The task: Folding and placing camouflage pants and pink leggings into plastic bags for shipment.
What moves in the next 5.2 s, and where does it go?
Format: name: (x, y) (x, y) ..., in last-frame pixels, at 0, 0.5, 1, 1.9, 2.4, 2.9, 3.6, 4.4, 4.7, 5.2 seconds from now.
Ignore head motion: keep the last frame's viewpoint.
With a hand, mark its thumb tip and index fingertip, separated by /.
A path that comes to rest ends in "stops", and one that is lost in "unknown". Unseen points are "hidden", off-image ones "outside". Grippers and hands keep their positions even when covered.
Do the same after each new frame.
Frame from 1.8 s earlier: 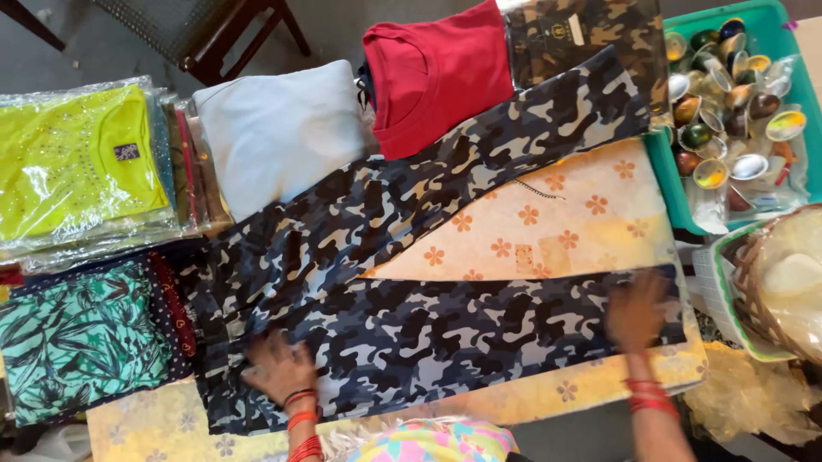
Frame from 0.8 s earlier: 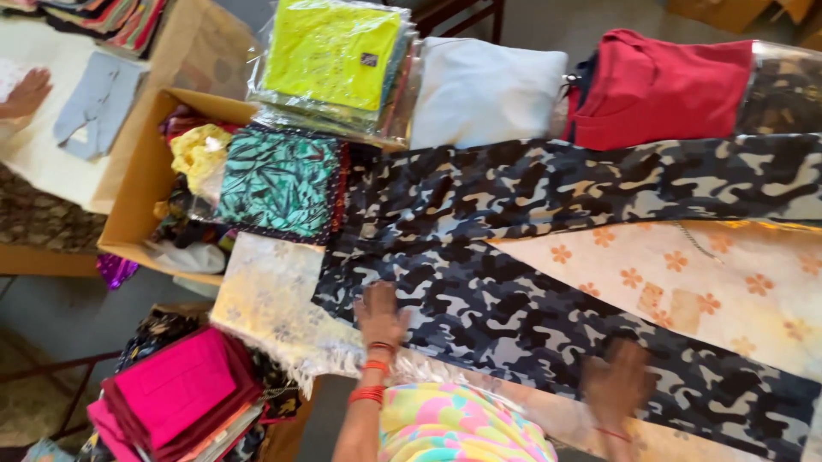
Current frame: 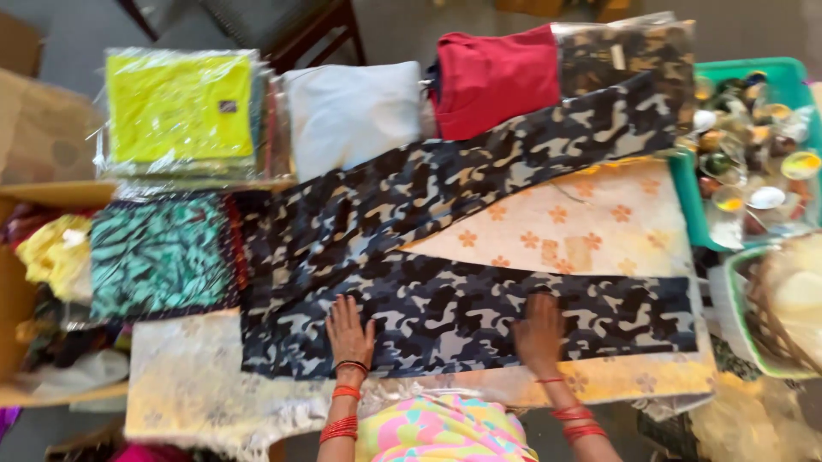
blue-grey camouflage pants: (411, 272) (411, 272) (415, 271) (400, 257) (453, 263) (467, 283) (466, 314) stops
left hand: (371, 320)/(346, 296) (325, 326)/(295, 310) (294, 238)/(293, 219) (277, 218)/(276, 197) (277, 213)/(278, 206) (267, 333)/(271, 327) (267, 369)/(255, 361) (289, 364)/(268, 354) stops
right hand: (516, 322)/(536, 296) (662, 302)/(696, 293) (639, 145)/(646, 103) (645, 117)/(647, 95) (699, 177)/(705, 161) (714, 225)/(723, 215) (704, 330)/(711, 323) (702, 327)/(723, 323) (701, 300)/(711, 314) (705, 309)/(722, 302)

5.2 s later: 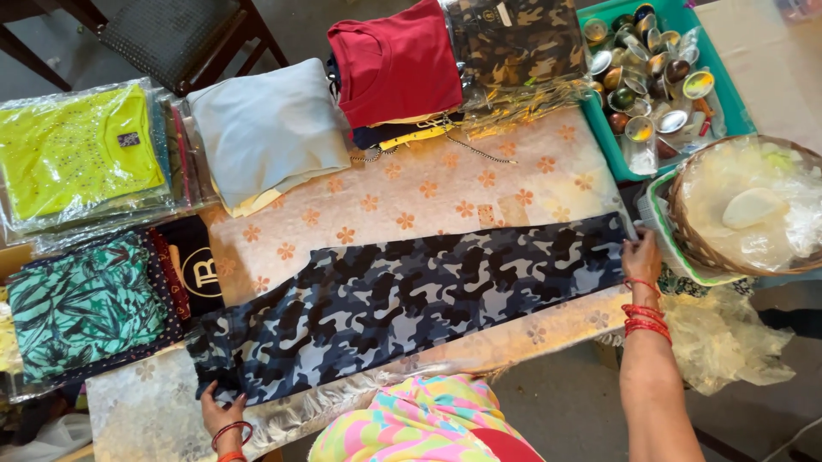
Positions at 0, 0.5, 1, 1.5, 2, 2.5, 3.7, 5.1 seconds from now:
blue-grey camouflage pants: (414, 295) (415, 290) (415, 290) (415, 290) (415, 290) (415, 290) (418, 294) (332, 324)
left hand: (247, 390)/(214, 377) (241, 391)/(204, 370) (322, 308)/(298, 285) (340, 275)/(328, 251) (338, 271)/(324, 254) (256, 316)/(225, 305) (342, 345)/(321, 322) (322, 309)/(321, 307)
right hand: (626, 238)/(639, 228) (574, 250)/(595, 237) (528, 252)/(545, 226) (594, 242)/(622, 232) (560, 248)/(594, 235) (578, 232)/(611, 224) (601, 281)/(633, 274) (350, 414)/(339, 396)

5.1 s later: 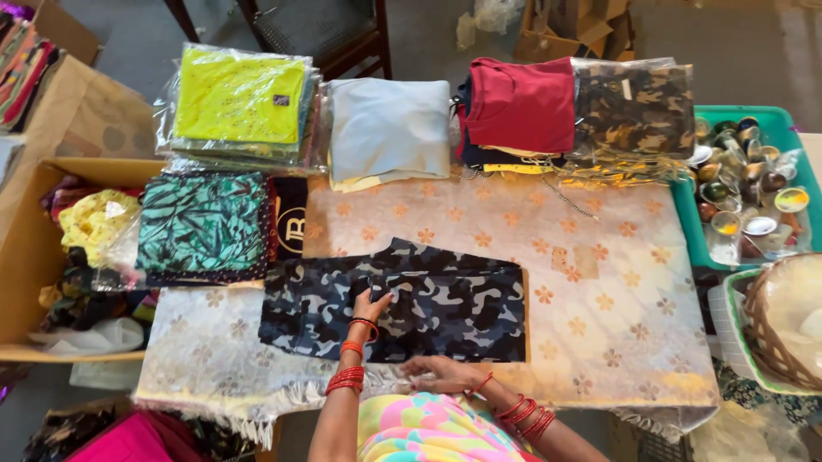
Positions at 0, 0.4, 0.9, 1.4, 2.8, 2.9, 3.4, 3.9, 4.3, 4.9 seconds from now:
blue-grey camouflage pants: (405, 305) (416, 305) (482, 312) (474, 312) (471, 304) stops
left hand: (393, 293)/(389, 293) (536, 290)/(526, 280) (688, 334)/(683, 306) (393, 239)/(398, 226) (388, 267)/(396, 258) (388, 275)/(395, 267) (406, 272)/(407, 264) (418, 282)/(413, 254) (387, 286)/(371, 258) (406, 287)/(395, 250)
right hand: (413, 385)/(403, 369) (432, 364)/(429, 328) (579, 335)/(601, 308) (669, 315)/(691, 311) (664, 307)/(674, 301) (651, 307)/(661, 300) (532, 286)/(543, 267) (415, 280)/(421, 247) (412, 284)/(418, 250) (664, 317)/(698, 317)

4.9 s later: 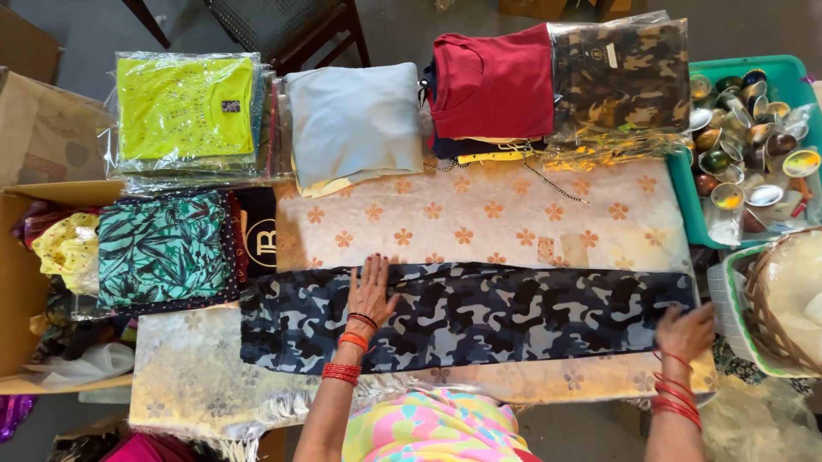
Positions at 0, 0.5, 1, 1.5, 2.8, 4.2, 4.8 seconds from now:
blue-grey camouflage pants: (462, 314) (465, 312) (414, 321) (392, 319) (458, 310) (442, 309) (442, 309)
left hand: (398, 295)/(383, 258) (404, 305)/(397, 271) (416, 294)/(424, 285) (424, 299)/(419, 296) (442, 285)/(441, 266) (398, 303)/(386, 277) (386, 290)/(372, 265)
right hand: (675, 306)/(713, 305) (664, 302)/(682, 310) (516, 286)/(529, 280) (406, 399)/(397, 380) (524, 330)/(539, 326) (502, 363)/(501, 346) (536, 274)/(560, 249)

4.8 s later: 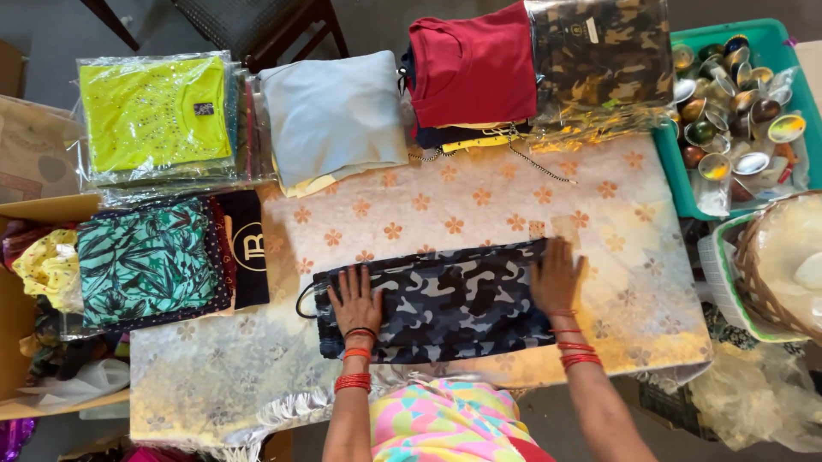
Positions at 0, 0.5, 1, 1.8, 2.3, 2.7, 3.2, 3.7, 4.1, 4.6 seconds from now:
blue-grey camouflage pants: (434, 304) (434, 304) (446, 306) (404, 313) (379, 320) (368, 321) stops
left hand: (379, 290)/(363, 266) (379, 291)/(359, 268) (461, 300)/(453, 282) (432, 346)/(453, 350) (398, 387)/(406, 390) (352, 330)/(354, 318) (346, 301)/(328, 275) (284, 357)/(270, 339) (109, 358)/(100, 354) (131, 315)/(115, 302)
right hand: (528, 266)/(551, 239) (540, 270)/(562, 250) (543, 289)/(566, 286) (376, 304)/(389, 279) (330, 332)/(332, 311) (377, 340)/(376, 320) (403, 354)/(403, 327) (431, 337)/(456, 312) (469, 316)/(490, 299) (496, 332)/(510, 330)

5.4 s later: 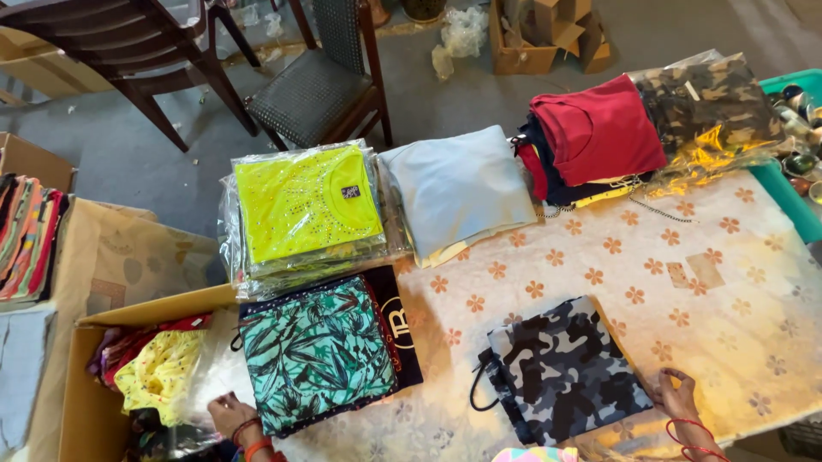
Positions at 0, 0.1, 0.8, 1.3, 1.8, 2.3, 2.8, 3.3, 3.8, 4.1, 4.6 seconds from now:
clear plastic bag: (218, 372) (204, 377) (207, 423) (380, 432) (450, 387) (452, 375) (457, 366) (546, 279) (677, 257) (631, 255) (622, 279)
clear plastic bag: hidden hidden hidden outside (441, 446) (434, 436) (434, 427) (457, 401) (531, 407) stops
left hand: (230, 392)/(227, 396) (211, 385)/(211, 391) (209, 403)/(205, 422) (445, 430)/(434, 423) (499, 421)/(497, 423) (431, 428)/(424, 420) (424, 421)/(409, 411) (434, 407)/(410, 405) (621, 321)/(621, 310) (612, 311)/(623, 303) (580, 338)/(581, 288)
right hand: (659, 368)/(668, 370) (659, 367)/(668, 369) (643, 361)/(648, 357) (641, 346)/(645, 344) (510, 371)/(500, 345) (484, 318)/(490, 279) (488, 291)/(496, 271) (643, 265)/(645, 262) (746, 270)/(746, 238) (720, 268)/(756, 186) (685, 274)/(690, 252)

